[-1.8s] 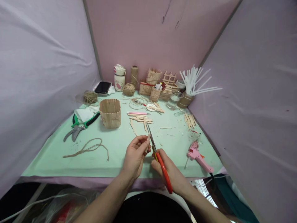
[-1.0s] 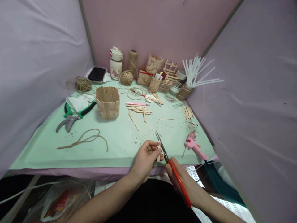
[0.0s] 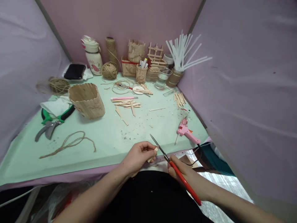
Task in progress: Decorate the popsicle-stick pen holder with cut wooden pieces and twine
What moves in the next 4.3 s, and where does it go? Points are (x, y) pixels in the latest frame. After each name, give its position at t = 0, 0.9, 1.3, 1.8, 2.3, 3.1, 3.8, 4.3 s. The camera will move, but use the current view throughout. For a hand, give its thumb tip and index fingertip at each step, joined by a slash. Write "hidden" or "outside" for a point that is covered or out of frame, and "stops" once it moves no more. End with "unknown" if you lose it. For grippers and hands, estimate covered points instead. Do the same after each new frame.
red and yellow scissors: (171, 163) (170, 163) (173, 166) (169, 156) (171, 148) (165, 129) (164, 125) (168, 138)
wooden popsicle stick piece: (155, 151) (154, 150) (151, 148) (150, 142) (148, 143) (154, 130) (150, 133) (146, 127)
left hand: (160, 151)/(157, 152) (156, 152)/(157, 154) (154, 150)/(153, 150) (152, 143)/(151, 140) (150, 144)/(148, 140) (153, 138)/(153, 140) (148, 134)/(149, 137) (143, 131)/(142, 133)
right hand: (166, 167)/(173, 171) (164, 170)/(172, 172) (166, 169)/(178, 174) (164, 160)/(170, 166) (163, 148)/(167, 153) (151, 131)/(156, 131) (150, 128)/(156, 129) (159, 143)/(165, 147)

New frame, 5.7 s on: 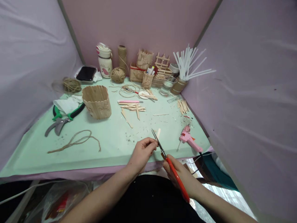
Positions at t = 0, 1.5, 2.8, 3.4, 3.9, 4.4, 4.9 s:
red and yellow scissors: (167, 159) (176, 138) (156, 155) (155, 154) (158, 156) (165, 161) (176, 165)
wooden popsicle stick piece: (158, 137) (157, 147) (146, 135) (148, 137) (149, 139) (154, 144) (163, 154)
left hand: (159, 142)/(157, 147) (160, 150)/(157, 154) (146, 134)/(146, 137) (147, 137)/(147, 140) (148, 138)/(149, 142) (155, 145)/(155, 148) (166, 153)/(164, 157)
right hand: (160, 162)/(169, 169) (163, 148)/(171, 149) (149, 159)/(155, 161) (148, 161)/(154, 163) (150, 158)/(159, 163) (158, 165)/(167, 168) (170, 167)/(177, 172)

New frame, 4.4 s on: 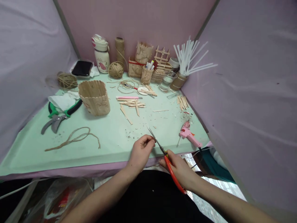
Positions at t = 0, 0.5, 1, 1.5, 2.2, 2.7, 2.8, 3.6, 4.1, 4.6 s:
red and yellow scissors: (166, 156) (176, 160) (176, 139) (176, 142) (175, 141) (162, 150) (161, 149) (170, 147) (170, 152) (170, 154)
wooden popsicle stick piece: (155, 140) (164, 149) (160, 144) (159, 143) (158, 144) (149, 139) (148, 138) (153, 141) (151, 143) (152, 144)
left hand: (155, 141)/(155, 144) (167, 149)/(165, 153) (163, 142)/(161, 147) (160, 142)/(160, 146) (159, 141)/(158, 145) (151, 136)/(149, 139) (150, 135)/(149, 138) (156, 139)/(154, 141) (152, 143)/(152, 141) (151, 146)/(154, 143)
right hand: (159, 161)/(168, 163) (170, 162)/(178, 167) (161, 143)/(168, 142) (159, 144)/(164, 142) (160, 144)/(167, 143) (155, 160)/(163, 153) (155, 160)/(163, 153) (163, 151)/(171, 154) (167, 162)/(171, 153) (166, 161)/(172, 157)

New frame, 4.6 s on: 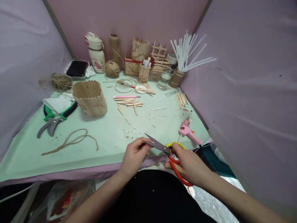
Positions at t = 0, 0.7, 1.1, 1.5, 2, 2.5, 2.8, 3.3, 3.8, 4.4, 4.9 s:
red and yellow scissors: (169, 153) (177, 137) (171, 141) (171, 140) (167, 141) (159, 150) (158, 149) (157, 148) (163, 146) (163, 150) (165, 151)
wooden popsicle stick piece: (150, 144) (154, 141) (155, 143) (155, 146) (150, 141) (144, 140) (144, 140) (143, 139) (146, 138) (146, 141) (147, 141)
left hand: (150, 145)/(153, 143) (155, 141)/(155, 142) (156, 141)/(156, 145) (157, 144)/(155, 149) (152, 140)/(150, 143) (145, 139)/(144, 140) (145, 138)/(144, 138) (145, 138)/(143, 138) (147, 137)/(146, 138) (148, 140)/(148, 139) (150, 141)/(148, 141)
right hand: (166, 161)/(171, 155) (164, 148)/(171, 145) (155, 144)/(159, 140) (156, 144)/(166, 143) (156, 153)/(163, 146) (154, 162)/(162, 153) (152, 158)/(160, 152) (153, 156)/(161, 153) (157, 155)/(165, 151) (158, 159)/(165, 153) (161, 156)/(168, 155)

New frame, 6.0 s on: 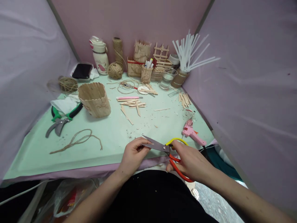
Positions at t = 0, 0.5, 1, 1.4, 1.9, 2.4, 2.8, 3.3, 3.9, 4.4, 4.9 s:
red and yellow scissors: (169, 151) (169, 152) (169, 154) (170, 155) (176, 143) (170, 140) (169, 139) (171, 143) (171, 140) (166, 148) (165, 149)
left hand: (149, 146)/(153, 145) (149, 148)/(153, 149) (149, 148)/(153, 148) (150, 148)/(153, 148) (154, 144)/(152, 146) (154, 141)/(155, 144) (153, 140)/(153, 148) (155, 141)/(154, 145) (154, 141)/(152, 144) (149, 140)/(148, 139) (149, 141)/(149, 140)
right hand: (165, 162)/(173, 154) (166, 162)/(173, 155) (166, 162)/(173, 156) (166, 160)/(174, 157) (165, 151)/(175, 148) (153, 146)/(157, 139) (154, 143)/(161, 141) (155, 146)/(163, 143) (156, 146)/(163, 141) (160, 161)/(168, 151) (159, 161)/(166, 151)

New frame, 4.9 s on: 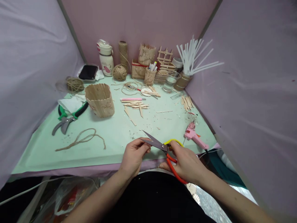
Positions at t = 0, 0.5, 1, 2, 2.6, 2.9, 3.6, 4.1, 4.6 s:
red and yellow scissors: (167, 151) (169, 153) (178, 140) (171, 142) (171, 124) (166, 123) stops
wooden popsicle stick piece: (149, 142) (151, 145) (154, 142) (156, 144) (144, 136) (136, 131) (93, 121) (98, 119) (89, 115)
pink hot glue gun: (193, 135) (193, 135) (193, 135) (193, 135) (193, 135) (193, 135) (193, 135) (193, 134) (197, 115)
left hand: (152, 142)/(151, 141) (152, 145)/(153, 144) (156, 141)/(155, 143) (156, 142)/(156, 145) (145, 134)/(144, 136) (137, 130)/(137, 133) (93, 120)/(94, 120) (98, 119)/(96, 119) (88, 116)/(91, 116)
right hand: (161, 163)/(169, 153) (165, 158)/(173, 156) (160, 146)/(164, 141) (157, 146)/(162, 142) (174, 130)/(175, 130) (168, 128)/(171, 126) (182, 128)/(182, 122) (192, 138)/(195, 137) (190, 120)/(183, 116)

